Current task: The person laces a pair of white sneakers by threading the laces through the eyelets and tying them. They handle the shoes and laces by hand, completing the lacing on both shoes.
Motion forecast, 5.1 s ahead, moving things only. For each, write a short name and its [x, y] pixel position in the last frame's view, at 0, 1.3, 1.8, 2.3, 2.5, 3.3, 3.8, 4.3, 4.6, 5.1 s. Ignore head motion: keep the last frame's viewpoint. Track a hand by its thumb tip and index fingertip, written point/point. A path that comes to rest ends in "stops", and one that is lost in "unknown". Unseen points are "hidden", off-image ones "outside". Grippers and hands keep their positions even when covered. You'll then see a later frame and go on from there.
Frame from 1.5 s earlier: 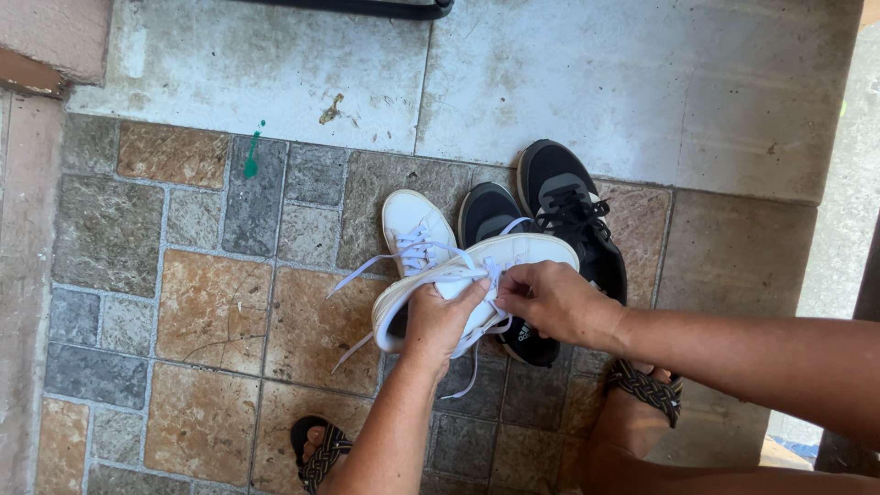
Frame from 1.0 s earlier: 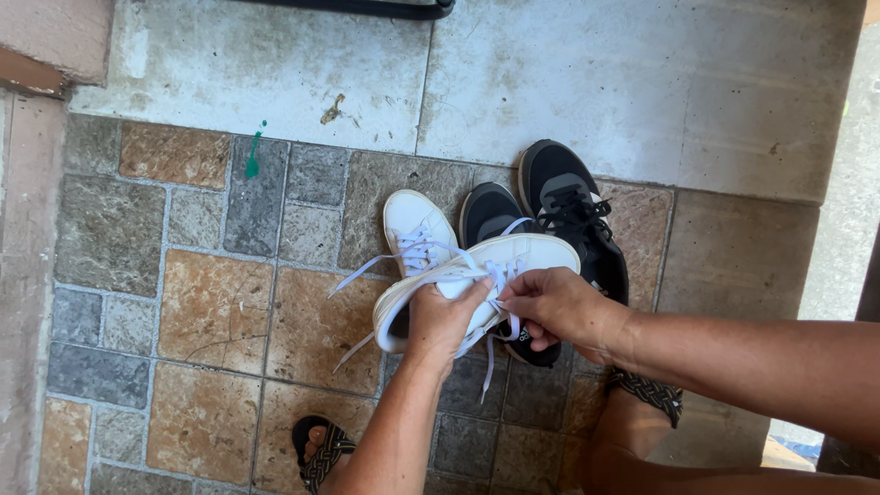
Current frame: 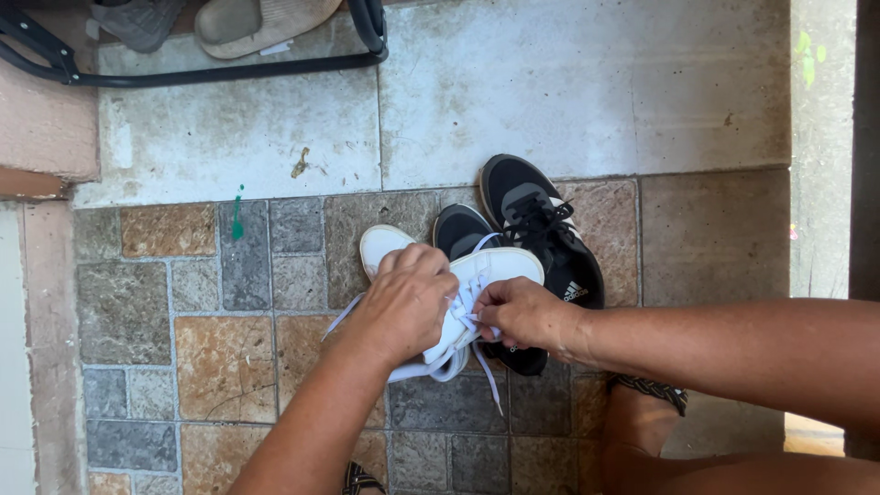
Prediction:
white sneaker: [465, 296] [461, 300] [448, 310] [448, 310] [448, 310] [449, 306] [447, 311] [438, 306] [436, 308] [431, 309]
white shoelace: [473, 305] [473, 311] [468, 317] [454, 284] [460, 292] [465, 286] [465, 295] [460, 300] [465, 305] [487, 241]
left hand: [445, 299]/[451, 293] [464, 290]/[446, 288] [412, 281]/[412, 277] [438, 324]/[428, 282] [488, 317]/[486, 295] [457, 302]/[464, 303] [452, 315]/[430, 301] [455, 331]/[449, 313] [454, 341]/[454, 328] [460, 346]/[456, 342]
right hand: [477, 314]/[477, 325] [477, 345]/[486, 357] [470, 401]/[481, 415] [441, 250]/[423, 276] [446, 254]/[424, 276] [452, 263]/[434, 232] [456, 287]/[458, 284] [459, 305]/[456, 301] [463, 320]/[460, 319] [463, 334]/[463, 330]

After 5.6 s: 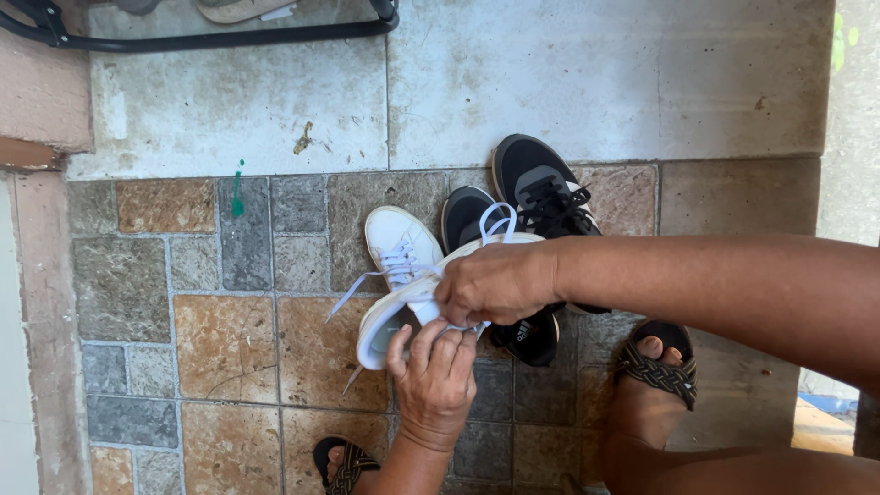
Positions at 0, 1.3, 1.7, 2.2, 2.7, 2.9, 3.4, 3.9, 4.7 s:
white sneaker: [440, 296] [441, 293] [445, 290] [444, 292] [453, 323] [459, 329] [450, 317] [452, 317] [441, 314]
white shoelace: [495, 228] [494, 229] [489, 232] [477, 311] [476, 353] [482, 346] [462, 337] [469, 332] [466, 329]
left hand: [469, 342]/[472, 334] [467, 328]/[458, 319] [473, 327]/[468, 320] [477, 344]/[478, 338] [496, 474]/[477, 477] [483, 465]/[470, 472] [482, 478]/[469, 481] [442, 388]/[432, 380] [472, 382]/[466, 392]
right hand: [471, 325]/[475, 325] [473, 321]/[469, 318] [488, 338]/[456, 318] [483, 332]/[456, 318] [484, 337]/[443, 324] [478, 320]/[450, 293] [449, 294]/[453, 272] [451, 296]/[460, 281] [454, 288]/[457, 269]

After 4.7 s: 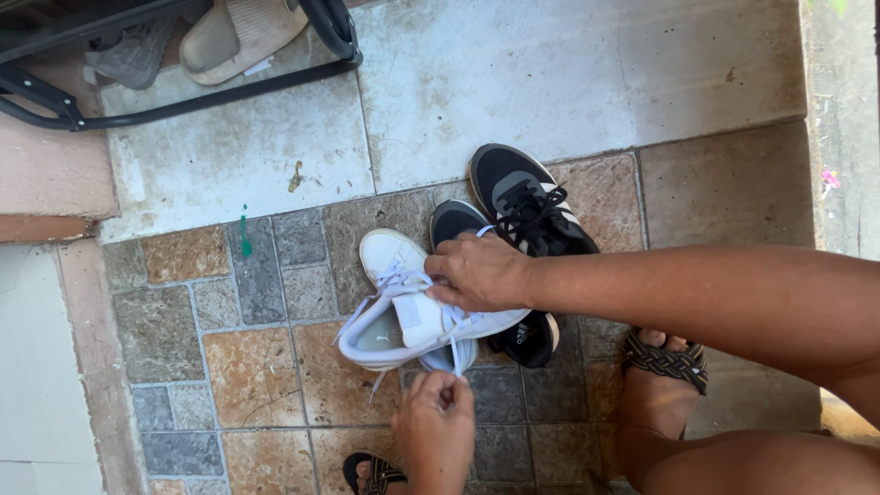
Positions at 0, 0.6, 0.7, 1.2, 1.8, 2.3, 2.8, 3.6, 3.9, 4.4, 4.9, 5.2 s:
white sneaker: [432, 322] [435, 323] [439, 324] [437, 319] [451, 294] stops
white shoelace: [455, 334] [455, 335] [450, 332] [446, 285] [475, 257] [461, 266] [433, 283] [433, 278] [437, 274] [435, 277] [434, 278] [430, 283]
left hand: [465, 385]/[460, 395] [449, 393]/[444, 409] [415, 371]/[419, 398] [354, 266]/[361, 241] [379, 336]/[382, 328] [431, 333]/[416, 314] [436, 314]/[422, 293] [422, 299]/[419, 287] [424, 299]/[432, 300] [410, 296]/[415, 298] [405, 290]/[411, 291] [371, 311]/[374, 313]
right hand: [435, 296]/[439, 277] [419, 280]/[418, 272] [408, 292]/[395, 297] [402, 152]/[388, 172] outside/[452, 27] [541, 20]/[532, 55] [444, 289]/[442, 290] [447, 293]/[453, 288] [442, 296]/[455, 296] [439, 300]/[447, 296] stops

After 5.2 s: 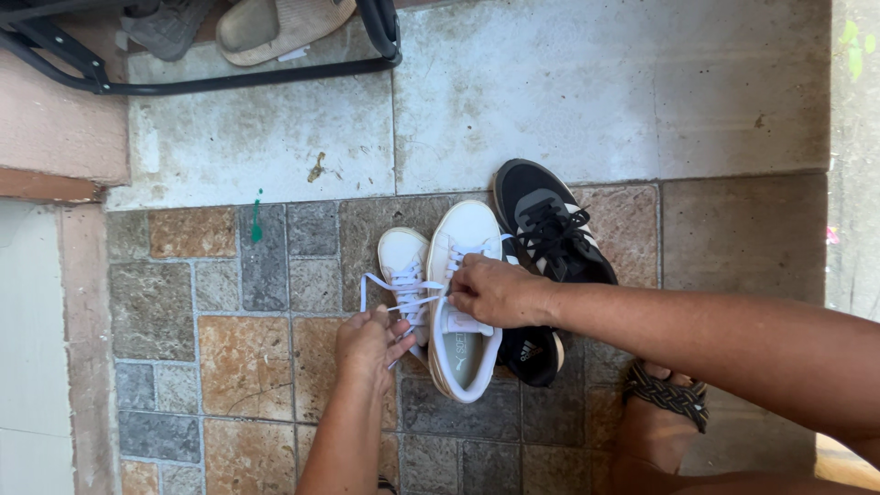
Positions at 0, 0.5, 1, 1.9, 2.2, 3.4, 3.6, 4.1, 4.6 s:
white shoelace: [443, 289] [442, 287] [445, 284] [440, 293] [437, 292] [438, 286] [456, 273] [500, 194] [668, 16]
left hand: [382, 309]/[384, 312] [331, 345]/[326, 340] [407, 293]/[412, 285] [386, 320]/[382, 318] [376, 329]/[372, 327] [423, 276]/[411, 280] [463, 242]/[447, 243] [497, 138]/[531, 172] [640, 36]/[653, 64]
right hand: [451, 301]/[461, 299] [458, 299]/[459, 301] [459, 297]/[461, 305] [461, 304]/[459, 297] [479, 318]/[450, 281] [452, 298]/[439, 264] [439, 274]/[443, 277] [557, 126]/[537, 133] [658, 26]/[640, 13]

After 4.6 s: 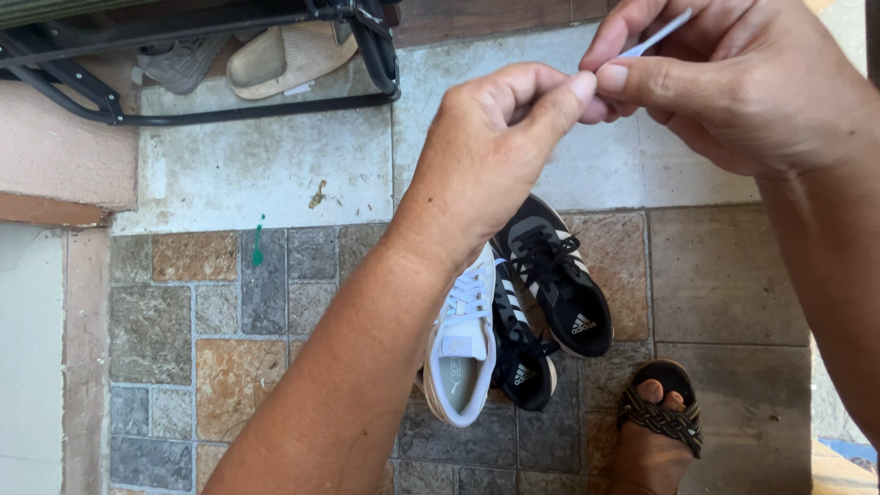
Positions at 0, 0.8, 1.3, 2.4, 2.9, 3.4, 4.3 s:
white sneaker: [462, 327] [459, 312] [462, 317] [458, 309] [457, 306] [465, 311] [467, 312]
white shoelace: [619, 62] [464, 289] [449, 299] [463, 287] [462, 289] [473, 287] [480, 280]
left hand: [594, 78]/[609, 101] [470, 317]/[468, 317] [331, 300]/[333, 315] [474, 317]/[465, 323] [484, 312]/[473, 322] [455, 298]/[453, 300] [457, 319]/[418, 269]
right hand: [612, 70]/[597, 59] [489, 330]/[496, 321] [488, 328]/[497, 324] [495, 326]/[491, 322] [495, 315]/[488, 322] [510, 307]/[516, 311] [639, 128]/[629, 141]

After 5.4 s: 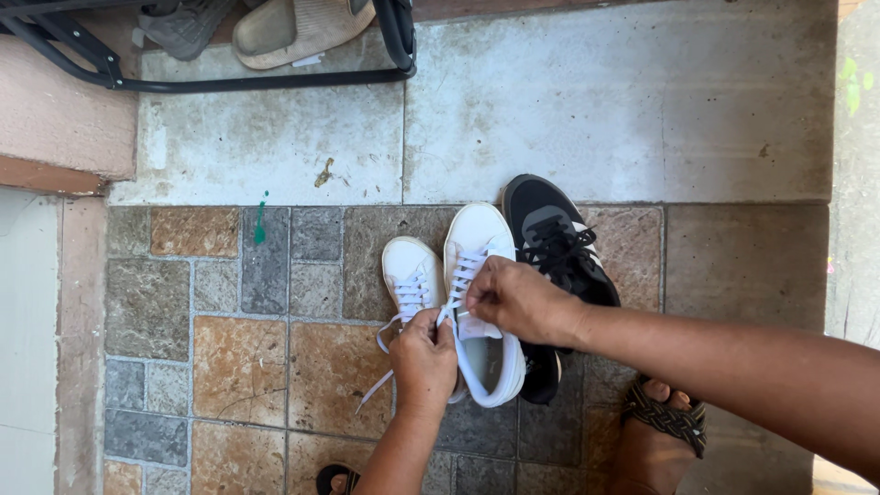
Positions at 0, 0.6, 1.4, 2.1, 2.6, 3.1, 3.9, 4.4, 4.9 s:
white shoelace: [465, 281] [464, 281] [467, 281] [462, 308] [470, 293] [466, 291] [483, 292] [477, 282] [477, 276]
left hand: [446, 321]/[441, 313] [453, 322]/[449, 310] [456, 318]/[460, 319] [320, 373]/[316, 369] [447, 314]/[449, 295] [408, 297]/[406, 302] [479, 287]/[482, 279] [488, 318]/[488, 319] [503, 304]/[501, 305]
right hand: [473, 312]/[474, 308] [476, 314]/[479, 310] [475, 324]/[477, 314] [495, 318]/[489, 274] [494, 320]/[484, 271] [492, 317]/[485, 271] [490, 320]/[495, 284] [502, 316]/[510, 302] [519, 303]/[511, 293]

